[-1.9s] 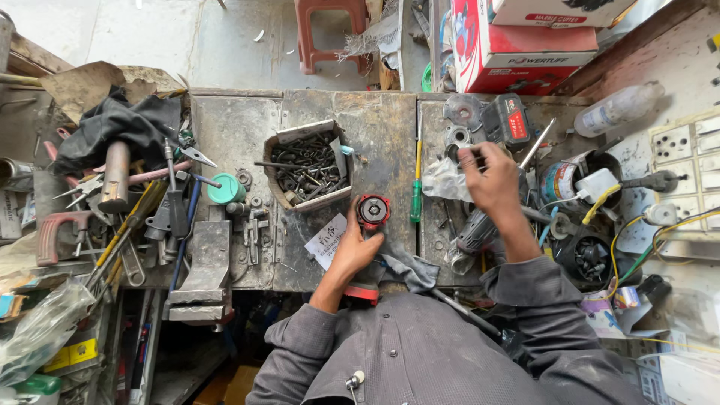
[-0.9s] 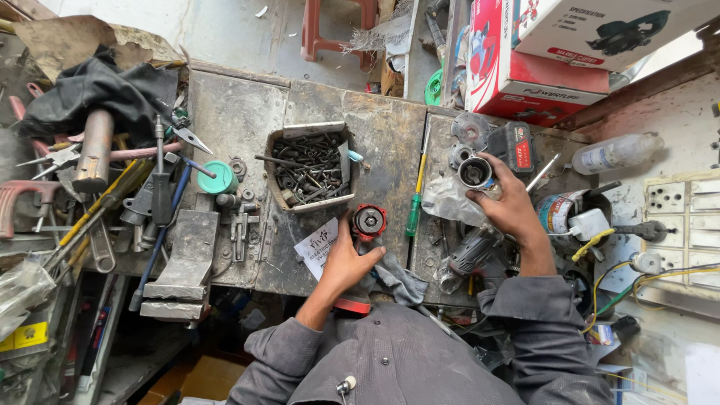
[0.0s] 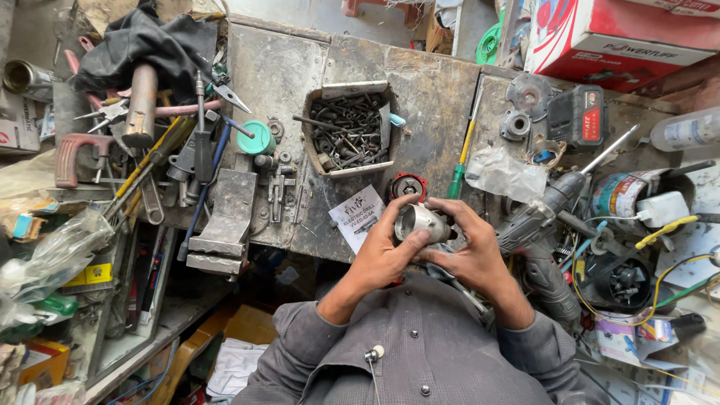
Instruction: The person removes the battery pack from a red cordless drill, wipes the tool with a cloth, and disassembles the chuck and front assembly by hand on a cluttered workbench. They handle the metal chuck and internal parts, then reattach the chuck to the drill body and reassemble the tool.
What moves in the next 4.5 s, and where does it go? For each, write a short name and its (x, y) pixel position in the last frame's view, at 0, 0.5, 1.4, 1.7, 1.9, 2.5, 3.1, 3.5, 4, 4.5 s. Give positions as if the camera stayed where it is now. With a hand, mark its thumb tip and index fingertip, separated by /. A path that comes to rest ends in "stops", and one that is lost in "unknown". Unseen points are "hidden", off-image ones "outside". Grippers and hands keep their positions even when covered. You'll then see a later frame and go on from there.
silver metal gear housing: (423, 224) (416, 229) (426, 240) (442, 229) (455, 217) (443, 231) (423, 233) (422, 236) (439, 221) (438, 184)
left hand: (425, 235)/(417, 198) (401, 226)/(406, 211) (434, 259)/(409, 218) (421, 257)/(392, 218) (391, 230)/(379, 214) (425, 257)/(405, 209) (407, 245)/(412, 213) (398, 237)/(418, 218) (395, 225)/(416, 209) (375, 230)/(385, 219)
right hand: (421, 253)/(431, 202) (418, 246)/(427, 215) (451, 244)/(429, 225) (475, 227)/(446, 220) (488, 215)/(459, 208) (472, 225)/(445, 219) (448, 243)/(434, 219) (440, 247)/(432, 215) (461, 226)/(453, 204) (454, 189)/(458, 167)

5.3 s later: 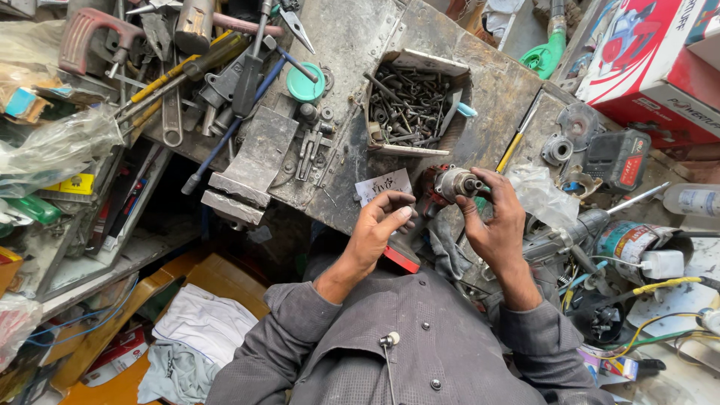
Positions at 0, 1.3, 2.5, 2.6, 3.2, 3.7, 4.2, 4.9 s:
red cordless drill body: (422, 210) (422, 210) (422, 210) (422, 210) (422, 210) (450, 221) (462, 222) (473, 218)
left hand: (406, 210)/(414, 201) (469, 206)/(464, 157) (458, 211)/(465, 168) (460, 211)/(464, 169) (457, 205)/(460, 162) (447, 202)/(456, 161) (449, 204)/(454, 162) (457, 195)/(471, 150)
right hand: (460, 195)/(474, 170) (504, 191)/(500, 173) (470, 217)/(470, 205) (470, 217)/(470, 205) (466, 217)/(468, 202) (438, 210)/(459, 168) (443, 206)/(457, 170) (442, 202)/(460, 168)

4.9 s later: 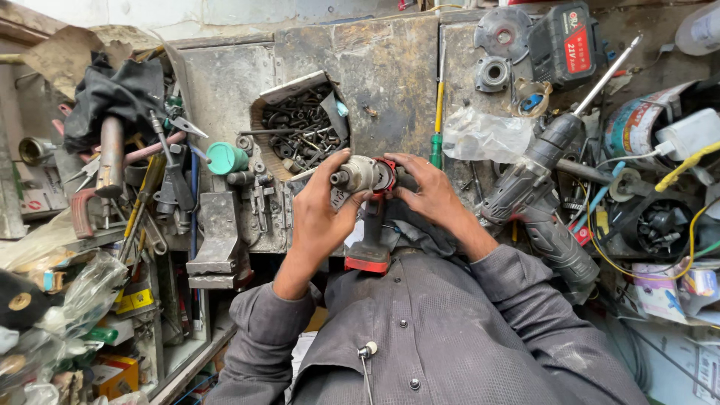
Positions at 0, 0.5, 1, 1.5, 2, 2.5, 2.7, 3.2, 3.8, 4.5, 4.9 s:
silver metal gear housing: (360, 174) (323, 176) (325, 209) (332, 214) (344, 218) (356, 223) (359, 221) (356, 220) (337, 218) (332, 218) (338, 209)
red cordless drill body: (376, 211) (358, 211) (332, 208) stops
left hand: (364, 192)/(343, 152) (315, 191)/(313, 160) (321, 218)/(318, 190) (316, 220)/(324, 196) (317, 221)/(332, 200) (325, 223)/(350, 207) (327, 223)/(353, 206) (326, 222)/(354, 206) (319, 220)/(325, 211) (317, 220)/(321, 211) (324, 214)/(324, 204)
right hand: (391, 192)/(387, 154) (395, 200)/(396, 154) (421, 197)/(420, 172) (422, 197)/(421, 174) (421, 197)/(422, 175) (421, 199)/(421, 178) (422, 198)/(422, 177) (421, 199)/(421, 178) (426, 192)/(427, 172) (421, 200)/(421, 183) (401, 205)/(403, 202)

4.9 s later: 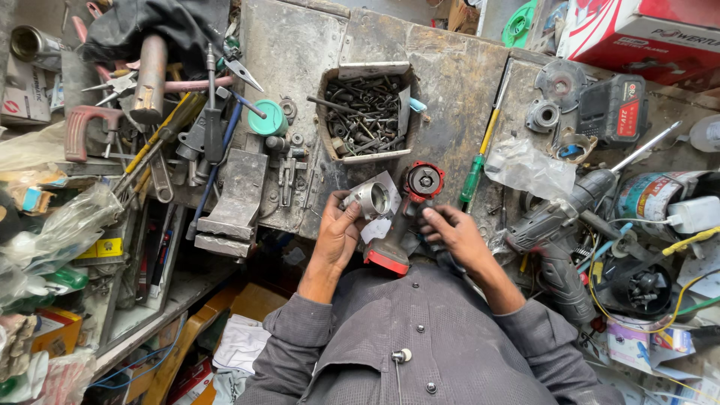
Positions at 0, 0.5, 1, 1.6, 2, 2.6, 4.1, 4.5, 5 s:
silver metal gear housing: (369, 201) (372, 202) (379, 195) (379, 199) (382, 201) (378, 204) (388, 220) stops
red cordless drill body: (409, 208) (402, 212) (383, 223) (389, 202) stops
dark round hammer mechanism: (425, 180) (425, 180) (425, 180) (424, 182) (426, 181) (451, 205) stops
left hand: (355, 203)/(353, 193) (369, 215)/(353, 203) (384, 216)/(364, 176) (385, 215)/(373, 181) (387, 219)/(376, 183) (384, 224)/(372, 187) (387, 239)/(384, 201) (390, 241)/(387, 205) (392, 243)/(387, 206)
right hand: (427, 214)/(424, 211) (418, 213)/(419, 214) (430, 197)/(418, 162) (442, 195)/(426, 162) (444, 200)/(430, 163) (446, 221)/(454, 188) (437, 178)/(431, 171) (435, 179)/(433, 176) (434, 179)/(428, 169)

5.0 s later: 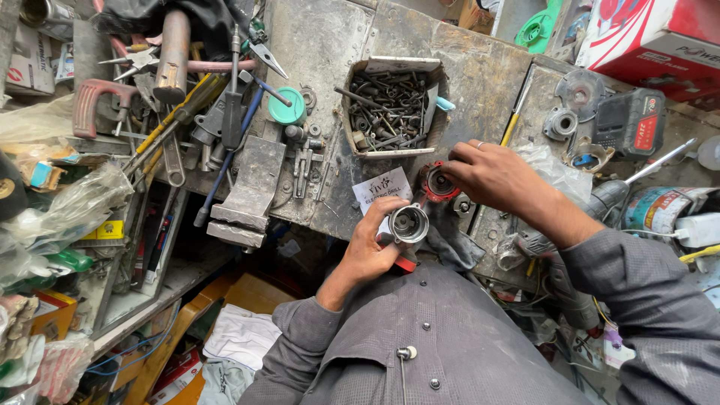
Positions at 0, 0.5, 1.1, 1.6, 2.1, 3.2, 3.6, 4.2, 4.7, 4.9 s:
silver metal gear housing: (407, 224) (407, 227) (405, 226) (405, 225) (403, 224) (413, 231) (415, 232) (415, 229) (419, 236) (421, 238)
left hand: (407, 241)/(406, 204) (409, 243)/(406, 207) (407, 243)/(403, 206) (409, 244)/(404, 208) (408, 243)/(401, 204) (418, 251)/(420, 210) (420, 252)/(421, 210) (422, 250)/(420, 207) (424, 255)/(423, 214) (422, 255)/(424, 215)
right hand: (453, 180)/(448, 169) (454, 205)/(450, 192) (455, 207)/(452, 195) (454, 199)/(454, 187) (455, 179)/(448, 172) (437, 233)/(430, 217) (433, 231)/(433, 212) (432, 227)/(439, 216) (439, 240)/(437, 220) (443, 245)/(438, 222)

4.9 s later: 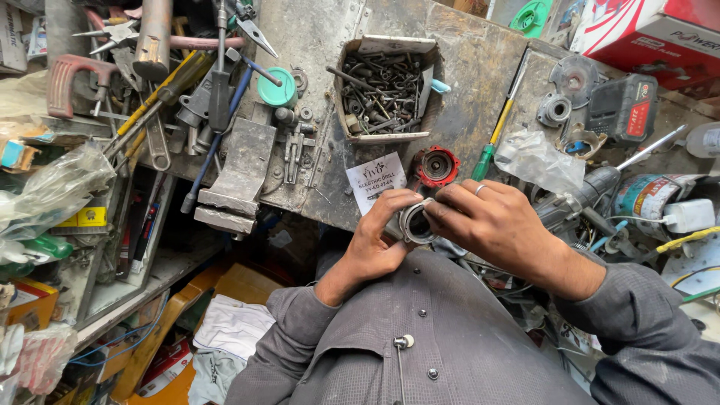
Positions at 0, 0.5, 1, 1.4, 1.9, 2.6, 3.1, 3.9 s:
silver metal gear housing: (415, 223) (418, 222) (424, 228) (403, 212) (391, 203) (383, 203) stops
dark round hammer mechanism: (457, 193) (457, 193) (457, 193) (457, 193) (461, 192) (449, 168) (439, 166) (437, 166)
left hand: (415, 241)/(418, 199) (421, 242)/(418, 199) (419, 243)/(422, 202) (409, 231)/(395, 183) (402, 221)/(389, 180) (395, 223)/(378, 182) stops
right hand: (438, 229)/(432, 206) (443, 213)/(440, 194) (429, 217)/(434, 202) (500, 184)/(503, 167) (449, 205)/(464, 178) (454, 187)/(453, 151) (449, 188)/(437, 149) (451, 180)/(447, 148)

